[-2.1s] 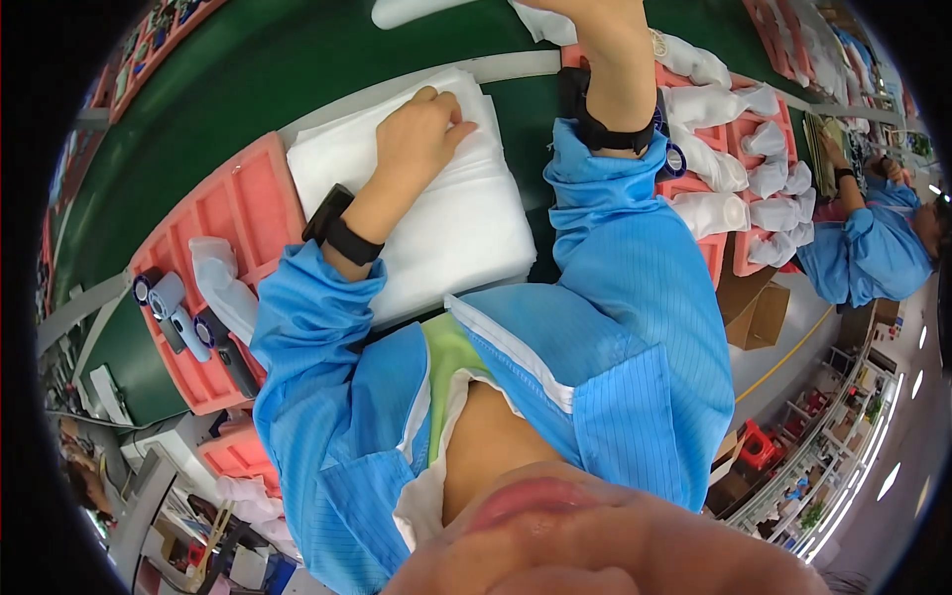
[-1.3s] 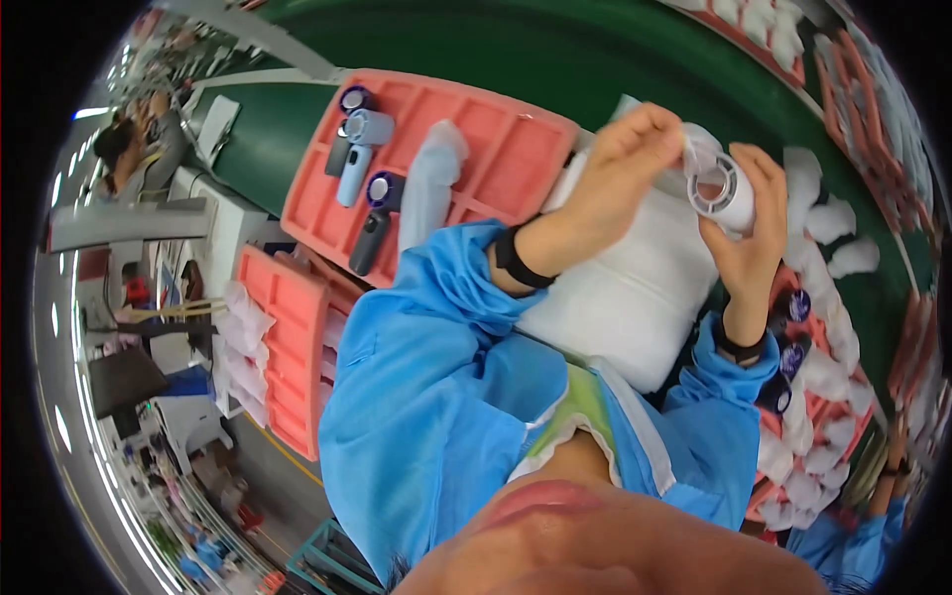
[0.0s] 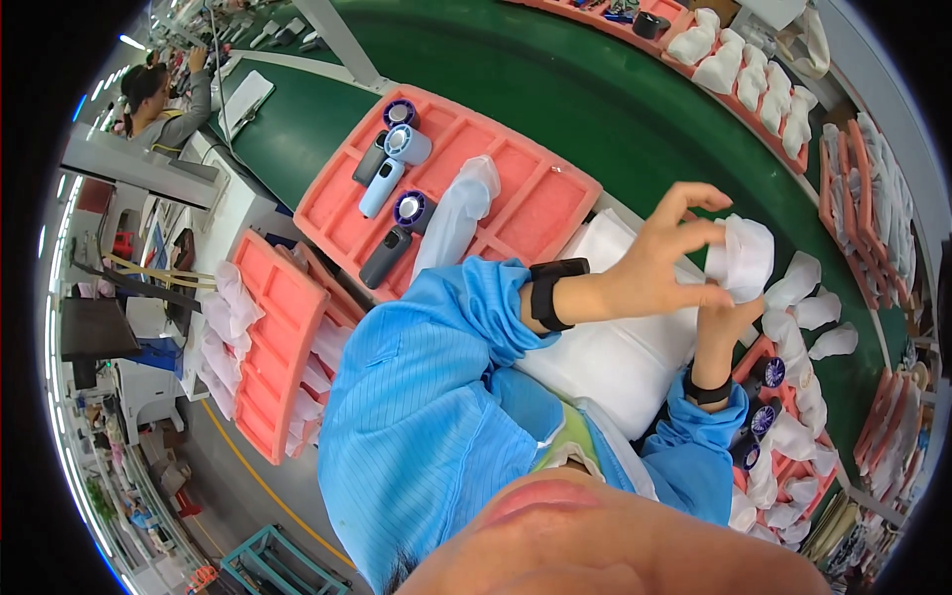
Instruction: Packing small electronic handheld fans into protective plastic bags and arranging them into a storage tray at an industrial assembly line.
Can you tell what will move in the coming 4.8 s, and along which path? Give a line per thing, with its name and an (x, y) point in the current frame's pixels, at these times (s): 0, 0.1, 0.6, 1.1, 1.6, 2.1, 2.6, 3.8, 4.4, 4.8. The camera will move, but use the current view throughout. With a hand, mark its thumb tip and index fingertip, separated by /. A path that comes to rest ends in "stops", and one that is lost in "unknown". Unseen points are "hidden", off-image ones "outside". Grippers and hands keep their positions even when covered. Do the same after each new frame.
white handheld fan: (739, 259) (729, 261) (719, 232) (772, 243) (791, 275) stops
translucent white bag: (739, 256) (729, 258) (716, 228) (775, 244) (791, 275) stops
light blue handheld fan: (393, 165) (393, 165) (393, 165) (393, 165) (394, 151) (561, 175) (751, 243) (729, 296) (758, 292) (718, 287)
translucent white bag: hidden hidden hidden hidden hidden hidden (650, 290) (688, 203) (676, 211) (678, 234)
left hand: (726, 290)/(725, 250) (727, 305)/(722, 274) (692, 206)/(683, 190) (374, 149)/(358, 138) (386, 179)/(371, 156) (509, 207)/(506, 163) (684, 318)/(687, 296) (685, 188)/(700, 195) (671, 192)/(690, 200) (703, 221)/(688, 207)
right hand: (710, 256)/(732, 238) (702, 260)/(724, 243) (707, 261)/(701, 254) (731, 231)/(748, 211) (725, 233)/(731, 215) (690, 272)/(712, 224) (793, 278)/(829, 278) (655, 268)/(717, 225) (687, 255)/(761, 230) (653, 257)/(712, 225)

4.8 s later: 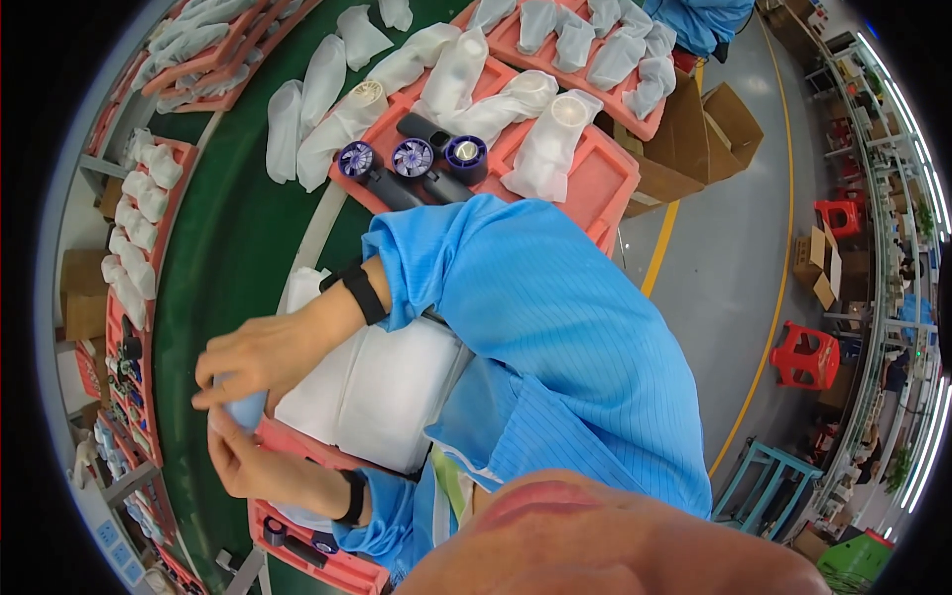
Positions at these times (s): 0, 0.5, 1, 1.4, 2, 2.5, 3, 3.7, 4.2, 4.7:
light blue handheld fan: (242, 402) (237, 383) (237, 371) (247, 378) (241, 416) (330, 462) (509, 216) (539, 108) (557, 130) (539, 147)
translucent white bag: (238, 409) (236, 383) (226, 389) (241, 398) (241, 413) (329, 459) (509, 217) (539, 109) (556, 130) (539, 147)
bagged light blue fan: (302, 516) (302, 516) (302, 516) (302, 516) (312, 502) (331, 490) (468, 266) (502, 149) (486, 158) (486, 158)
dark gray fan with purple rim: (290, 541) (290, 541) (290, 541) (290, 541) (290, 541) (290, 541) (290, 541) (284, 520) (285, 564) (303, 391)
left hand: (214, 410)/(217, 407) (254, 381)/(207, 384) (252, 423)/(222, 441) (260, 437)/(248, 450) (337, 489)/(312, 513) (349, 482)/(303, 485) (433, 419)/(402, 393) (295, 523)/(286, 534) (290, 556)/(292, 558) (316, 429)/(311, 401)
right hand: (267, 413)/(211, 409) (261, 409)/(210, 374) (268, 372)/(229, 361) (288, 392)/(260, 381) (278, 429)/(265, 412) (351, 486)/(326, 469) (524, 235)/(504, 195) (535, 125)/(543, 110) (564, 126)/(583, 103) (328, 439)/(254, 378)

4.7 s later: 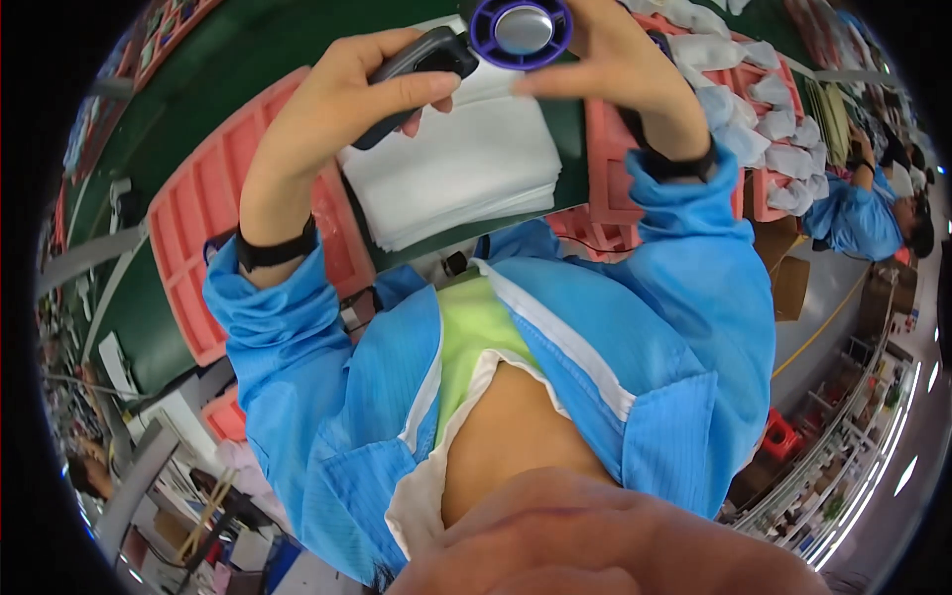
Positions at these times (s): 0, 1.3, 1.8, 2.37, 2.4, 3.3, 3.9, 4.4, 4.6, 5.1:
dark gray fan with purple rim: (454, 57) outside (457, 3) outside outside outside (413, 30) outside (719, 20) (823, 119)
translucent white bag: hidden outside outside outside outside outside (415, 16) outside (725, 19) (825, 118)
dark gray fan with purple rim: (220, 244) (220, 244) (220, 244) (220, 244) (220, 244) (220, 244) (220, 244) (220, 244) (223, 251) (228, 266)
left hand: (441, 82)/(444, 72) outside (438, 15)/(442, 10) (441, 2)/outside (439, 2)/outside (384, 10)/outside (333, 2)/(325, 7) outside (313, 29)/(309, 23) (204, 236)/(179, 235)
right hand: (510, 76)/outside (467, 9)/outside (451, 5)/outside (418, 10)/outside (414, 23)/outside (398, 31)/(419, 4) (431, 61)/(412, 34) outside (802, 39)/(800, 32) (801, 102)/(806, 105)

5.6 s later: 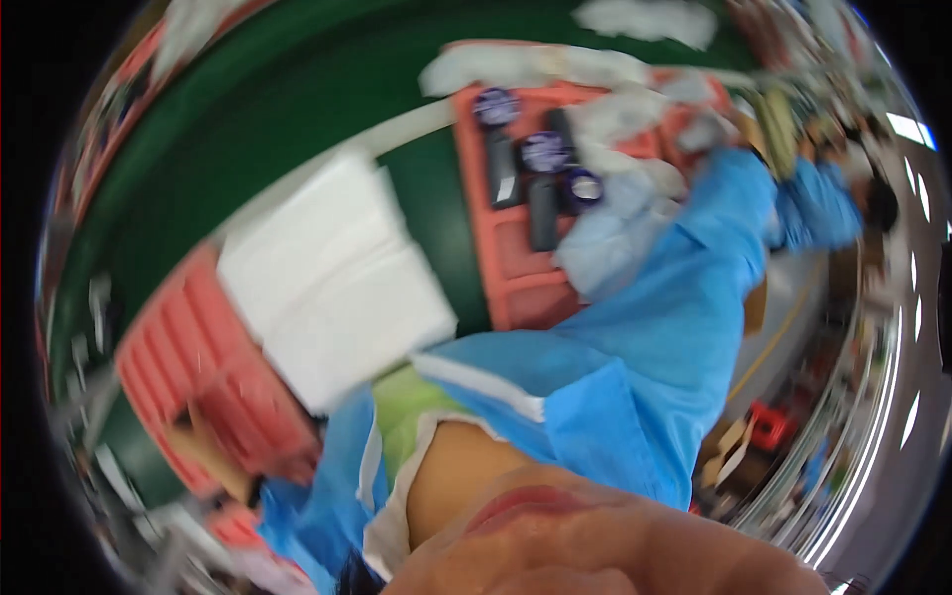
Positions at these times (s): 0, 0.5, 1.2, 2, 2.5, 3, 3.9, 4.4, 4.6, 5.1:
dark gray fan with purple rim: (189, 427) (197, 411) (213, 433) (418, 112) (315, 188) (289, 197) (248, 235) (243, 222) (228, 193) (737, 134)
translucent white bag: hidden hidden hidden (349, 197) (261, 183) (253, 198) (246, 214) (242, 203) (223, 180) (733, 126)
left hand: (186, 399)/(179, 410) (215, 411)/(194, 424) (199, 263)/(146, 244) (351, 199)/(343, 201) (253, 204)/(262, 192) (209, 210)/(233, 178) (288, 224)/(250, 185) (248, 262)/(202, 258) (206, 255)/(196, 261) (174, 244)/(188, 227)
right hand: (736, 110)/(744, 104) (740, 15)/(753, 5) (240, 375)/(164, 224) (469, 130)/(450, 43) (343, 202)/(288, 153) (319, 197)/(260, 146) (292, 260)/(269, 169) (296, 233)/(277, 189) (275, 245)/(277, 188) (719, 173)/(717, 150)

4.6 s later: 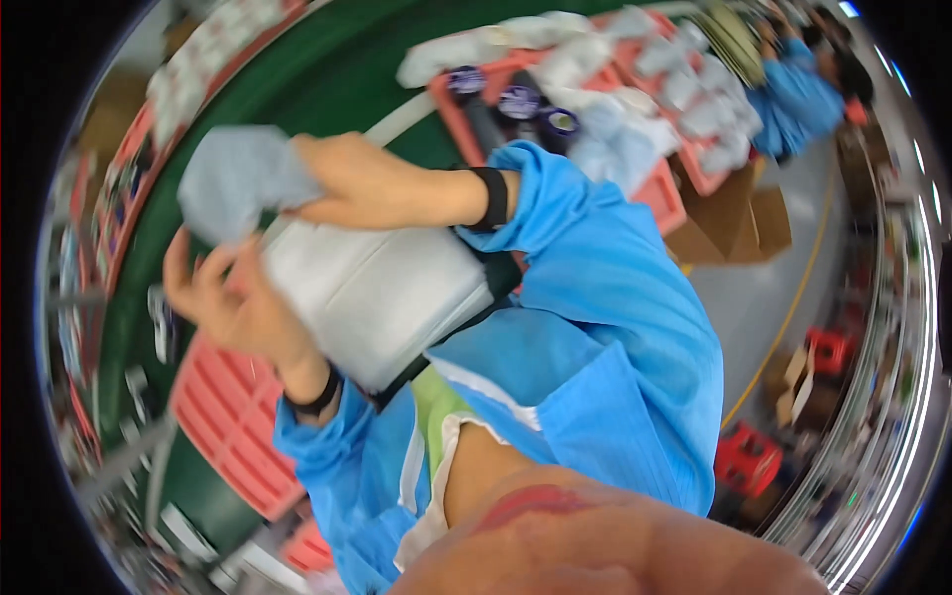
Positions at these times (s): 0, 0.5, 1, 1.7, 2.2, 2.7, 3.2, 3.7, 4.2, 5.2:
dark gray fan with purple rim: (253, 181) (650, 28) (662, 15) hidden hidden hidden hidden hidden hidden hidden
translucent white bag: (245, 180) (645, 24) (663, 13) hidden hidden hidden hidden hidden hidden hidden
pink tray of bagged fans: (689, 89) (689, 89) (689, 89) (644, 76) (659, 87) (668, 85) (645, 73) (668, 82) (674, 93) (676, 88)
left hand: (239, 236)/(232, 239) (210, 234)/(220, 225) (163, 328)/(166, 325) (178, 270)/(184, 267) (194, 301)/(204, 303) (149, 175)/(165, 164) outside (607, 18)/(602, 19) (627, 56)/(612, 45) (619, 33)/(612, 20)
right hand: (298, 223)/(291, 178) (651, 65)/(645, 51) (640, 20)/(637, 11) (721, 66)/(720, 64) (717, 154)/(701, 159) (733, 132)/(738, 137) (656, 52)/(655, 46) (724, 122)/(729, 118) (723, 145)/(721, 138) (757, 116)/(760, 104)

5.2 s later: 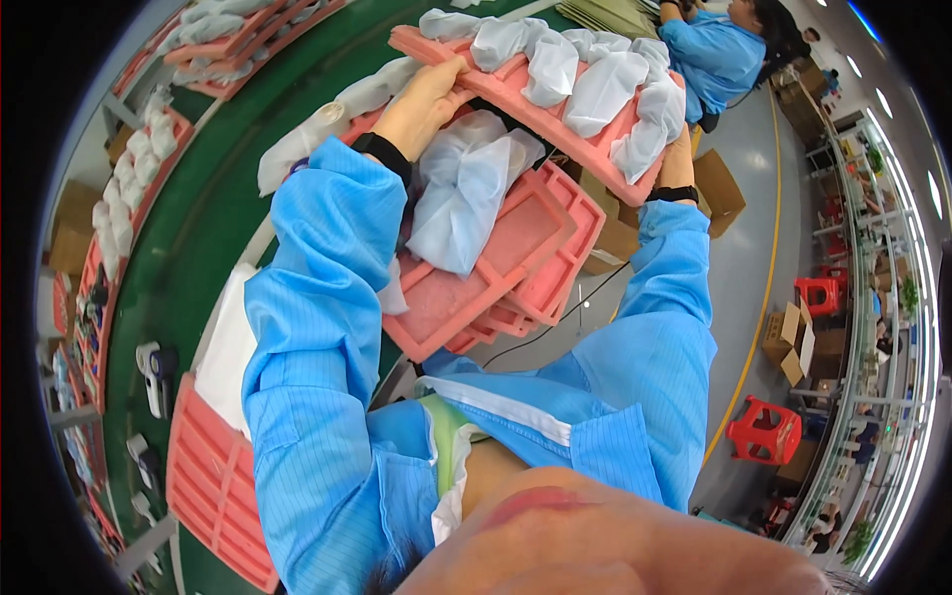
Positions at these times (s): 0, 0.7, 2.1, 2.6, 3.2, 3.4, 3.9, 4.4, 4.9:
pink tray of bagged fans: (553, 92) (495, 123) (225, 277) (219, 532) (234, 584) (233, 582) (236, 560) (226, 558) (224, 570)
pink compartment tray: (219, 483) (219, 483) (219, 483) (219, 483) (219, 483) (219, 483) (260, 475) (274, 462) (270, 467)
left hand: (468, 60)/(463, 49) (380, 47)/(363, 66) (88, 394)/(91, 369) outside outside outside outside outside outside
right hand: (652, 88)/(652, 74) (613, 116)/(611, 99) (343, 20)/(302, 39) (123, 388)/(116, 388) (192, 522)/(174, 509) (203, 532)/(194, 521) (234, 513)/(213, 504) (230, 489)/(228, 511) (269, 551)/(261, 561)

